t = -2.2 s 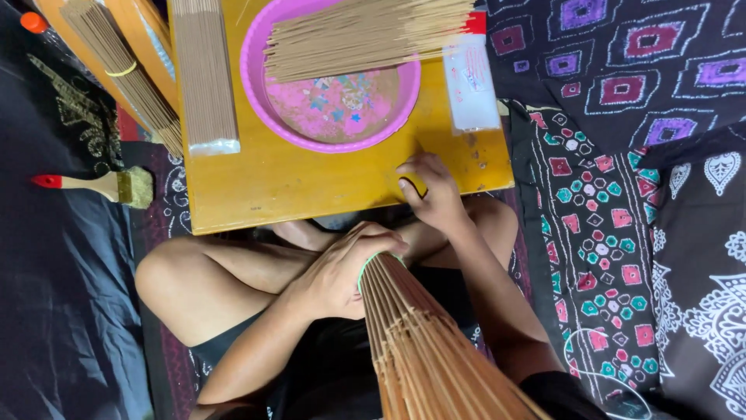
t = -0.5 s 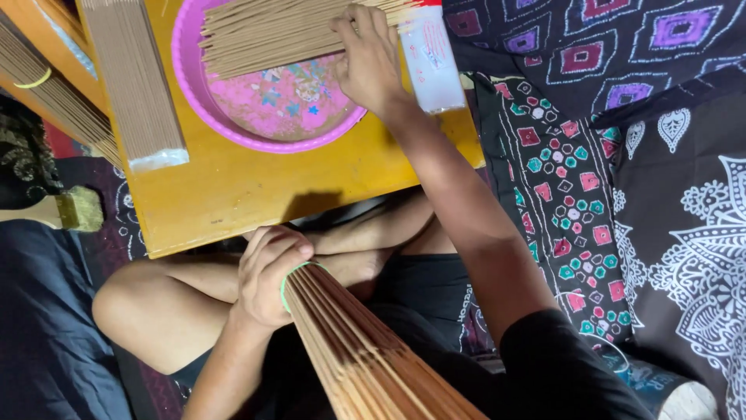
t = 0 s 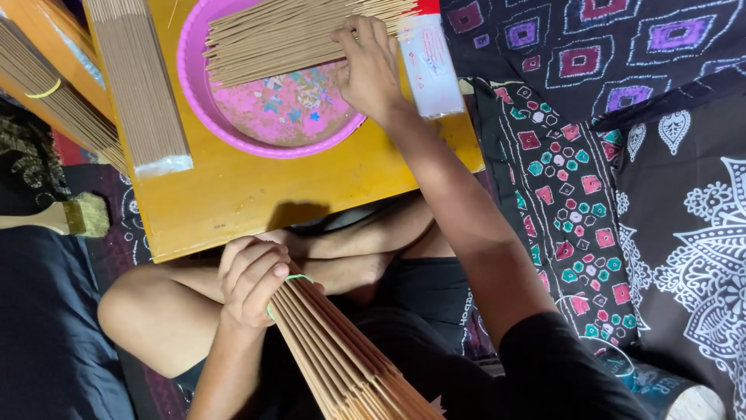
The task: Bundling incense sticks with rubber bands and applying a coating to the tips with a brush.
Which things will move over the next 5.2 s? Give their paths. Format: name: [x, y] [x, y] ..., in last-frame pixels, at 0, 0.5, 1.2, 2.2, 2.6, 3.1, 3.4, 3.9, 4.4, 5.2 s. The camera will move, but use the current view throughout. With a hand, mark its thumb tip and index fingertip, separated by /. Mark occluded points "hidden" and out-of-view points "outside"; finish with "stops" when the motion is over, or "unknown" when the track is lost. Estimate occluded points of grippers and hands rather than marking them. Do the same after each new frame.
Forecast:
incense bundle with green rubber band: [330, 348] [319, 186] [349, 122] [380, 128] [355, 119] [319, 98] [300, 81] [357, 110] [238, 122] [272, 168]
left hand: [319, 280]/[285, 264] [286, 208]/[255, 178] [323, 181]/[298, 148] [359, 206]/[330, 141] [376, 160]/[323, 62] [359, 110]/[338, 66] [341, 71]/outside [398, 126]/[376, 84] [181, 69]/[183, 58] [178, 130]/[215, 119]
right hand: [351, 68]/[333, 36] [351, 69]/[331, 39] [356, 133]/[338, 87] [336, 173]/[343, 148] [328, 165]/[334, 146] [339, 184]/[333, 124] [344, 199]/[338, 173] [330, 183]/[337, 141] [353, 205]/[348, 139] [351, 230]/[355, 166]

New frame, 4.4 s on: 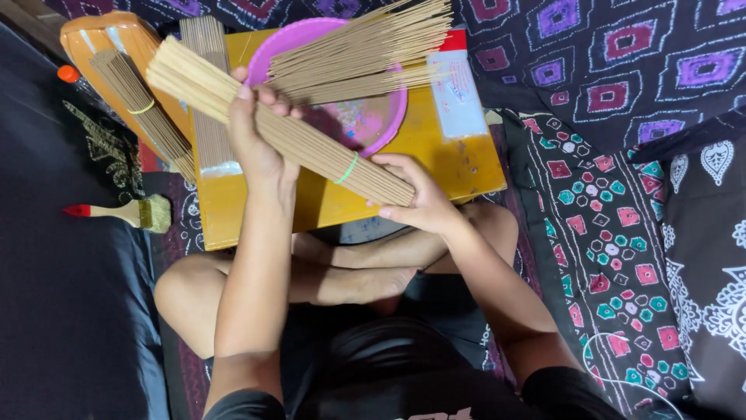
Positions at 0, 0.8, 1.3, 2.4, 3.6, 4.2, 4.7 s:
incense bundle with green rubber band: [286, 132] [309, 171] [306, 180] [259, 163] [236, 162] [274, 162] [273, 162]
single incense stick: hidden hidden hidden hidden [338, 51] [439, 264] [426, 286]
left hand: [248, 87]/[251, 79] [239, 139]/[269, 132] [235, 148]/[262, 136] [287, 175]/[272, 154] [253, 179]/[256, 160] [268, 171]/[280, 162] [269, 165]/[272, 158]
right hand: [376, 212]/[377, 154] [369, 226]/[376, 170] [369, 233]/[367, 181] [399, 197]/[373, 174] [371, 75]/[372, 72] [418, 252]/[409, 244] [403, 275]/[396, 264]

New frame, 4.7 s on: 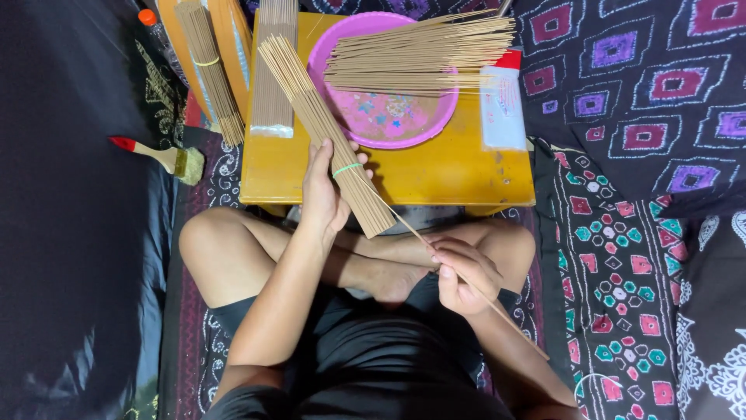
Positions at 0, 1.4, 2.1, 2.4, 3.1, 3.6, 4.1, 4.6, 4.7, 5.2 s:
incense bundle with green rubber band: [328, 138] [328, 125] [340, 125] [303, 115] [314, 125] [336, 144] [330, 154] stops
single incense stick: [457, 273] [461, 255] [417, 222] [403, 198] [380, 188] [390, 200] stops
left hand: [324, 139]/[326, 136] [342, 144]/[310, 121] [362, 156]/[322, 129] [337, 141]/[285, 123] [363, 166]/[298, 135] [393, 206]/[327, 158] [409, 224]/[330, 175] [402, 221]/[330, 174] [405, 224]/[330, 173] [411, 231]/[330, 176]
right hand: [437, 259]/[431, 248] [456, 256]/[450, 242] [424, 245]/[429, 213] [465, 244]/[448, 227] [422, 228]/[418, 219] [422, 230]/[422, 223] [426, 232]/[424, 231] [420, 241]/[419, 238] [420, 242]/[418, 241] [426, 244]/[424, 241]

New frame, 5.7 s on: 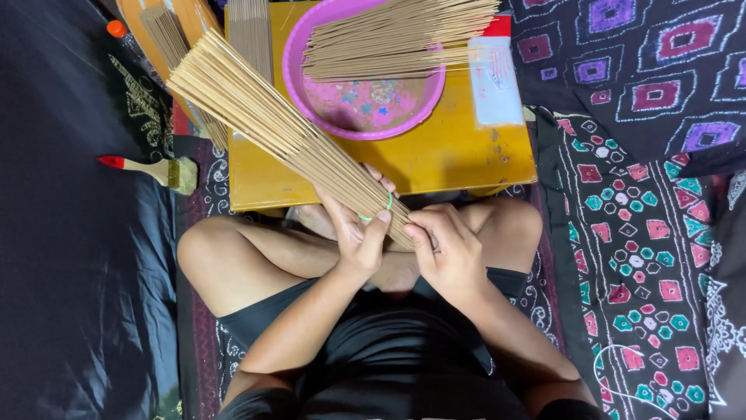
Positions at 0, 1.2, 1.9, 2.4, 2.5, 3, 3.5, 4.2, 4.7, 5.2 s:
incense bundle with green rubber band: [305, 148] [289, 133] [306, 132] [309, 133] [312, 136] [326, 133] [327, 137] [341, 144] [331, 157] [318, 140]
single incense stick: [364, 184] [326, 160] [321, 140] [320, 135] [322, 137] hidden hidden hidden hidden hidden
left hand: [386, 210]/[308, 164] [324, 147]/[281, 134] [347, 152]/[297, 137] [349, 155]/[301, 136] [350, 154]/[303, 136] [361, 160]/[323, 133] [355, 157]/[331, 138] [371, 164]/[348, 132] [358, 166]/[348, 140] [348, 183]/[372, 155]
right hand: [406, 224]/[409, 216] [402, 232]/[400, 231] [395, 222]/[395, 220] [389, 224]/[394, 228] [390, 228]/[399, 229] [389, 236]/[408, 226] [385, 230]/[402, 221] [376, 255]/[375, 214] [371, 251]/[370, 226] [399, 209]/[398, 170]

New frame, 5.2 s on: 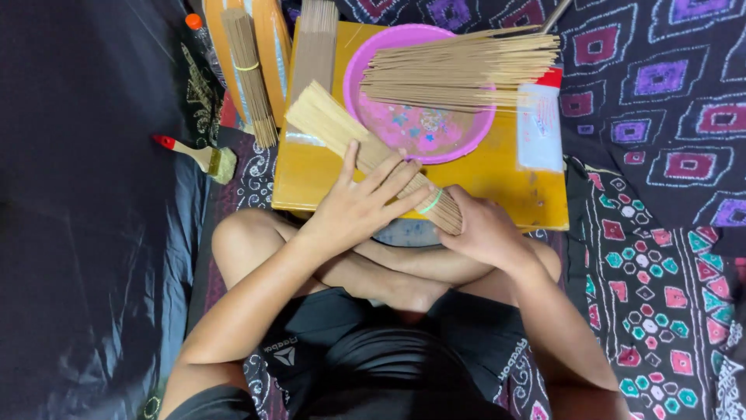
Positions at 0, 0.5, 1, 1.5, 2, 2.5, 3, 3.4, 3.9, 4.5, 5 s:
incense bundle with green rubber band: [375, 160] [290, 97] [219, 54] [242, 77] [243, 75] [241, 73] [242, 77] [243, 74] [254, 74] [247, 67] [242, 68]
incense bundle with yellow rubber band: [249, 78] [249, 78] [249, 78] [249, 78] [249, 78] [249, 78] [249, 78] [260, 67] [272, 68] [269, 59] [276, 59]
left hand: [397, 205]/[430, 183] [299, 123]/[272, 90] [233, 68]/[208, 45] [249, 85]/[229, 62] [250, 91]/[229, 67] [251, 92]/[225, 63] [245, 96]/[230, 71] [279, 94]/[220, 61] [287, 95]/[231, 61] [286, 68]/[254, 44] [291, 56]/[266, 61]
right hand: [438, 238]/[442, 200] [436, 157]/[427, 154] [408, 194]/[398, 183] stops

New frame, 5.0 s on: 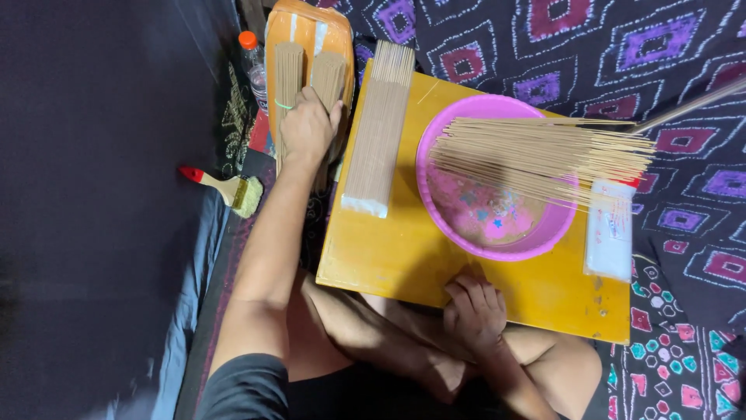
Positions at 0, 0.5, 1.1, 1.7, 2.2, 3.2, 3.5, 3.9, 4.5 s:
incense bundle with yellow rubber band: [324, 107] [316, 112] [309, 121] stops
paintbrush with red-tipped wooden handle: [226, 187] [226, 187] [226, 187] [226, 187] [226, 187] [211, 189] [183, 219] [228, 347] outside
left hand: [338, 101]/[309, 102] [331, 100]/[298, 99] [277, 171]/[266, 171] [325, 126]/[299, 122] [312, 124]/[294, 121] [212, 181]/[215, 171] [193, 196]/[180, 197] [220, 304]/[226, 289] [492, 374]/[501, 365]
right hand: [454, 297]/[449, 282] [453, 297]/[448, 282] [459, 292]/[445, 283] [456, 292]/[444, 282] [455, 292]/[443, 283] [465, 282]/[452, 282] [486, 257]/[479, 252] [474, 256]/[470, 251] [501, 336]/[494, 330]

